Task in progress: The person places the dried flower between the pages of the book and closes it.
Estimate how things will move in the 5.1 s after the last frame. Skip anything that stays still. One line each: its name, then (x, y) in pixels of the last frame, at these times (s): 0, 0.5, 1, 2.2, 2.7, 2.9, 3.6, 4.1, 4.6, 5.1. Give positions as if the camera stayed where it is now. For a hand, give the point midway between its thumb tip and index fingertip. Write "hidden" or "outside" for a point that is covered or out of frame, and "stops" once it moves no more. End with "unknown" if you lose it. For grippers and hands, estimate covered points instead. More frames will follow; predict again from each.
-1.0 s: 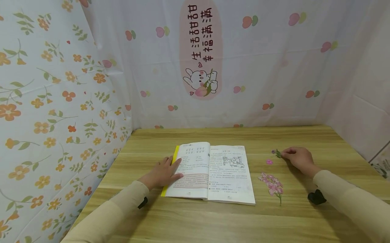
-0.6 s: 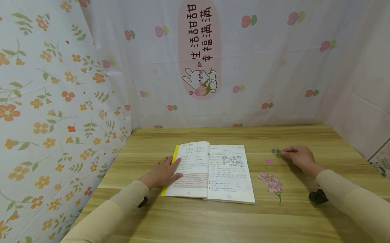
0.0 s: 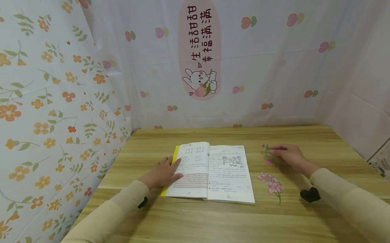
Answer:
purple dried flower with green leaves: (266, 148) (252, 145) (232, 151) (214, 158) stops
right hand: (272, 150) (257, 148) (238, 153) (219, 160) (218, 161) (221, 160) (232, 150) (234, 150) (235, 151) (235, 141)

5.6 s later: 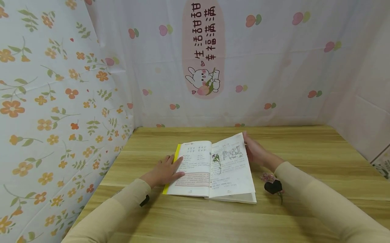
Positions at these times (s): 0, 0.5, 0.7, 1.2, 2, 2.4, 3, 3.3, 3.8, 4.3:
right hand: (240, 138) (228, 145) (216, 155) (202, 175) (199, 184) stops

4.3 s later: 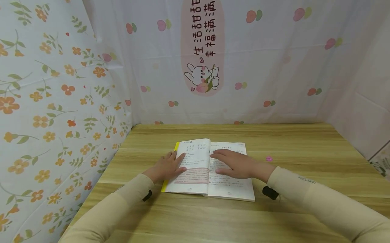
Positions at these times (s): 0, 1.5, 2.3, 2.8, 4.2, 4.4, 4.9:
large pink dried flower sprig: (270, 176) (270, 176) (270, 179) (269, 178) (264, 168) (259, 164) (235, 159)
right hand: (215, 165) (282, 182) (280, 184) (280, 186) (275, 169) (268, 165) (244, 162)

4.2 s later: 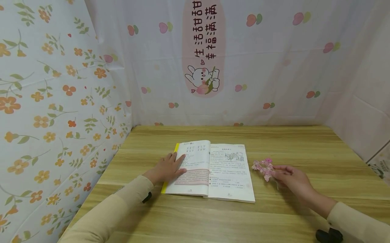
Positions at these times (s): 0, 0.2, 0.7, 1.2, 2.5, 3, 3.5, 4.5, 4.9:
large pink dried flower sprig: (264, 169) (260, 165) (236, 161) (224, 161) (220, 165) stops
right hand: (275, 170) (268, 166) (244, 163) (231, 163) (231, 166) (247, 157) (262, 154) (275, 173) (275, 172)

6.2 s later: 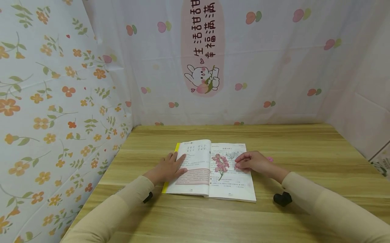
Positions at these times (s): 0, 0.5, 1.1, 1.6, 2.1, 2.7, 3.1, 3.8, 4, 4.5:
right hand: (239, 164) (240, 156) (242, 149) (242, 148) (242, 144) (248, 149) (248, 149) (239, 142) (228, 149) (209, 167)

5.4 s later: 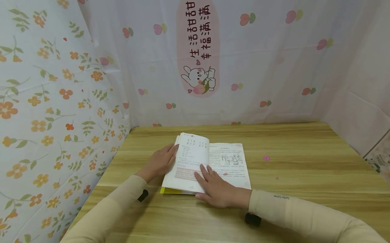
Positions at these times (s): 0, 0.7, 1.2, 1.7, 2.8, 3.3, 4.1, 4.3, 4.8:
left hand: (178, 150) (189, 164) (189, 165) unknown

